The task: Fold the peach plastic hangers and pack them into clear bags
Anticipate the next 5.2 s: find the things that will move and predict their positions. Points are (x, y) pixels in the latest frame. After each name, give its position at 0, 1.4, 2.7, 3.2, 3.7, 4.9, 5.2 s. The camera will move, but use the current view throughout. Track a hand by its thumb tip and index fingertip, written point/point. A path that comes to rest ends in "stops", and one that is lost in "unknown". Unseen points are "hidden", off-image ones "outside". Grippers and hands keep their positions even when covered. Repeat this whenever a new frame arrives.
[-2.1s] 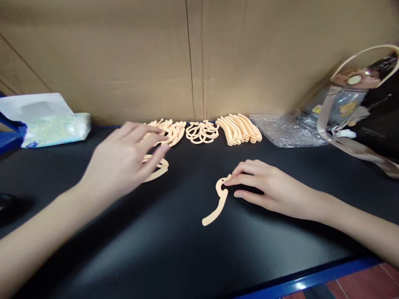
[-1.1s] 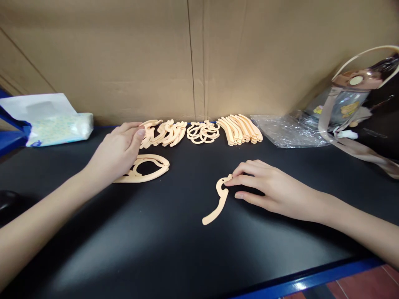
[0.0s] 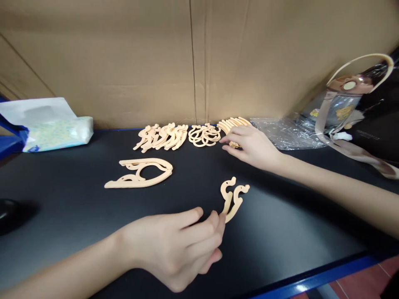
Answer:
peach hanger hook: hidden (206, 176) (206, 176) (206, 176) (219, 193) (221, 190) (221, 190)
peach curved hanger arm: hidden hidden hidden (252, 124) (219, 164) (221, 165) (223, 166)
peach curved hanger arm: hidden hidden hidden (253, 120) (219, 159) (223, 160) (225, 160)
left hand: (221, 253)/(217, 234) (216, 222)/(220, 217) (216, 220)/(218, 215) (208, 193)/(211, 178) (215, 212)/(222, 193) (206, 189)/(207, 173) (207, 190)/(210, 170)
right hand: (224, 146)/(221, 144) (213, 146)/(220, 151) (247, 128)/(248, 123) (249, 122)/(251, 111) (225, 163)/(214, 149) (239, 166)/(231, 160) (238, 166)/(231, 157)

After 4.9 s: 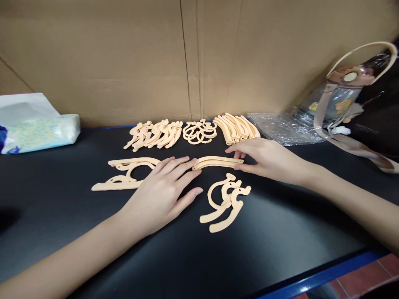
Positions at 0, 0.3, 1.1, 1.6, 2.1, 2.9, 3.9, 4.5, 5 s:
peach hanger hook: (216, 190) (216, 190) (216, 190) (216, 190) (220, 187) (228, 161) (224, 170) (223, 171) (224, 174)
peach curved hanger arm: (217, 164) (219, 164) (216, 166) (215, 170) (208, 168) (182, 220) (208, 208) (213, 208) (212, 207)
left hand: (200, 189)/(202, 172) (201, 190)/(205, 169) (195, 184)/(197, 175) (194, 184)/(192, 183) (181, 169)/(186, 165) (204, 181)/(209, 183) (226, 205)/(232, 212) (225, 212)/(232, 217) (222, 212)/(226, 221)
right hand: (236, 164)/(227, 157) (234, 164)/(227, 155) (233, 166)/(228, 156) (230, 181)/(235, 185) (240, 182)/(241, 187) (224, 180)/(231, 183) (218, 188)/(223, 185) (220, 187)/(223, 185) (217, 201)/(225, 191)

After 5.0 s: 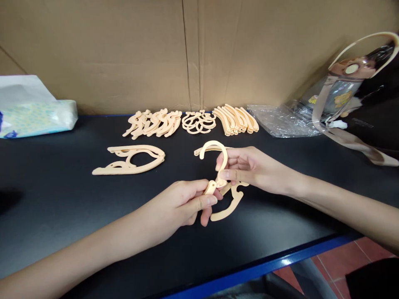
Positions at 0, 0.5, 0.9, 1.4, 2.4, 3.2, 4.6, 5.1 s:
peach hanger hook: (220, 157) (222, 152) (223, 159) (229, 155) (223, 157) (219, 156) stops
peach curved hanger arm: (208, 191) (210, 188) (215, 191) (209, 186) (210, 190) (210, 188) (209, 182) (212, 188)
left hand: (218, 195)/(221, 204) (218, 186)/(219, 206) (221, 192)/(220, 212) (220, 187)/(220, 206) (219, 187)/(220, 208) (220, 186)/(219, 209) (220, 182)/(212, 207) (219, 187)/(214, 211)
right hand: (213, 182)/(221, 175) (217, 170)/(222, 166) (216, 179)/(220, 171) (214, 175)/(215, 171) (218, 174)/(217, 159) (216, 176)/(221, 163) (218, 181)/(223, 162) (216, 174)/(221, 161)

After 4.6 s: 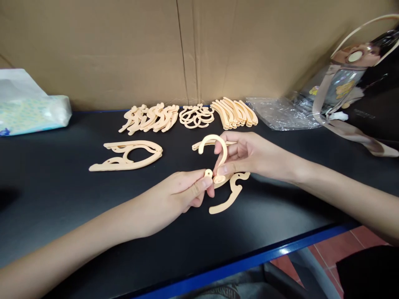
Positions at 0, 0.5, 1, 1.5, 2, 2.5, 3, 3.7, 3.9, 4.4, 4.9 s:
peach hanger hook: (219, 152) (217, 151) (216, 153) (212, 152) (220, 150) (218, 149) (215, 151) (215, 152) (216, 151) (186, 135) (179, 138)
peach curved hanger arm: (207, 176) (209, 182) (210, 184) (211, 183) (199, 170) (174, 179) (175, 180) (172, 182) (171, 183) (167, 187) (161, 189)
peach curved hanger arm: (213, 143) (213, 143) (213, 143) (213, 143) (213, 143) (213, 143) (213, 143) (213, 143) (213, 143) (214, 143) (221, 151)
left hand: (218, 176)/(210, 200) (217, 180)/(212, 205) (218, 183)/(212, 205) (218, 185)/(213, 207) (210, 173)/(195, 190) (210, 183)/(197, 185) (216, 185)/(201, 182) (212, 185)/(199, 184) (210, 182)/(199, 183) (194, 157)/(198, 153) (185, 151)/(193, 154)
right hand: (216, 175)/(220, 156) (213, 168)/(219, 155) (214, 173)/(219, 157) (208, 176)/(218, 160) (213, 169)/(223, 153) (214, 168)/(208, 149) (211, 170)/(204, 150) (207, 178)/(216, 157) (207, 178)/(215, 156) (222, 144)/(221, 138) (221, 155)/(234, 159)

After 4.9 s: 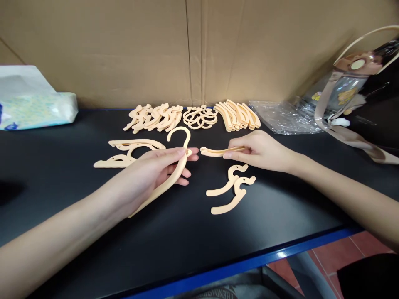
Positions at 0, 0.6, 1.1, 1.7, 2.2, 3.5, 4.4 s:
peach hanger hook: (184, 137) (206, 148) (207, 148) (198, 141) (217, 91) (224, 142) (232, 142)
peach curved hanger arm: (165, 187) (172, 200) (173, 203) (177, 191) (202, 146) (214, 175) (224, 170)
peach curved hanger arm: (224, 152) (228, 170) (230, 170) (226, 170) (243, 126) (255, 154) (262, 147)
left hand: (188, 151)/(197, 153) (205, 165)/(219, 163) (206, 169)/(218, 164) (205, 169)/(212, 163) (197, 156)/(201, 147) (203, 182)/(209, 175) (213, 201)/(211, 195)
right hand: (224, 156)/(237, 160) (228, 177)/(257, 170) (228, 178)/(250, 174) (221, 174)/(251, 173) (244, 127)/(250, 136) (257, 155)/(260, 156) (254, 179)/(251, 182)

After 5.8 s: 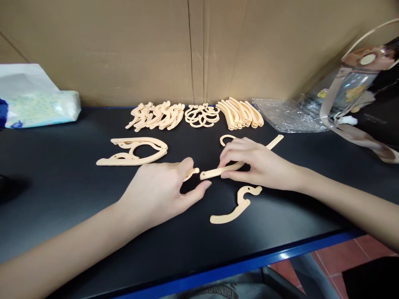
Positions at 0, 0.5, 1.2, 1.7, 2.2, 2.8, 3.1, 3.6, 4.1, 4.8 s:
peach notched hanger end piece: (187, 175) (189, 177) (196, 179) hidden hidden (205, 170) (199, 162) (191, 151) (203, 153) (202, 155)
peach hanger hook: (226, 138) (231, 135) (234, 138) (233, 139) (230, 138) (232, 139) (227, 140) (214, 156) (206, 170) (198, 161)
peach curved hanger arm: (223, 170) (221, 171) (221, 174) (221, 175) (225, 179) (226, 184) (213, 172) (207, 171) (193, 157) (190, 155)
peach curved hanger arm: (269, 147) (267, 147) (267, 151) (267, 151) (259, 155) (253, 158) (245, 158) (244, 170) (216, 189) (211, 192)
left hand: (203, 179)/(181, 186) (208, 181)/(183, 187) (211, 185)/(184, 186) (210, 186)/(186, 187) (204, 188)/(196, 193) (198, 181)/(208, 184) (201, 178)/(209, 168) (195, 166)/(199, 159) (199, 168)/(192, 167) (218, 197)/(221, 181)
right hand: (222, 175)/(224, 175) (221, 178)/(223, 176) (222, 182)/(224, 177) (222, 181)/(224, 179) (243, 180)/(237, 165) (244, 168)/(243, 160) (235, 167)/(235, 156) (234, 182)/(222, 172) (228, 199)/(214, 188) (250, 177)/(247, 179)

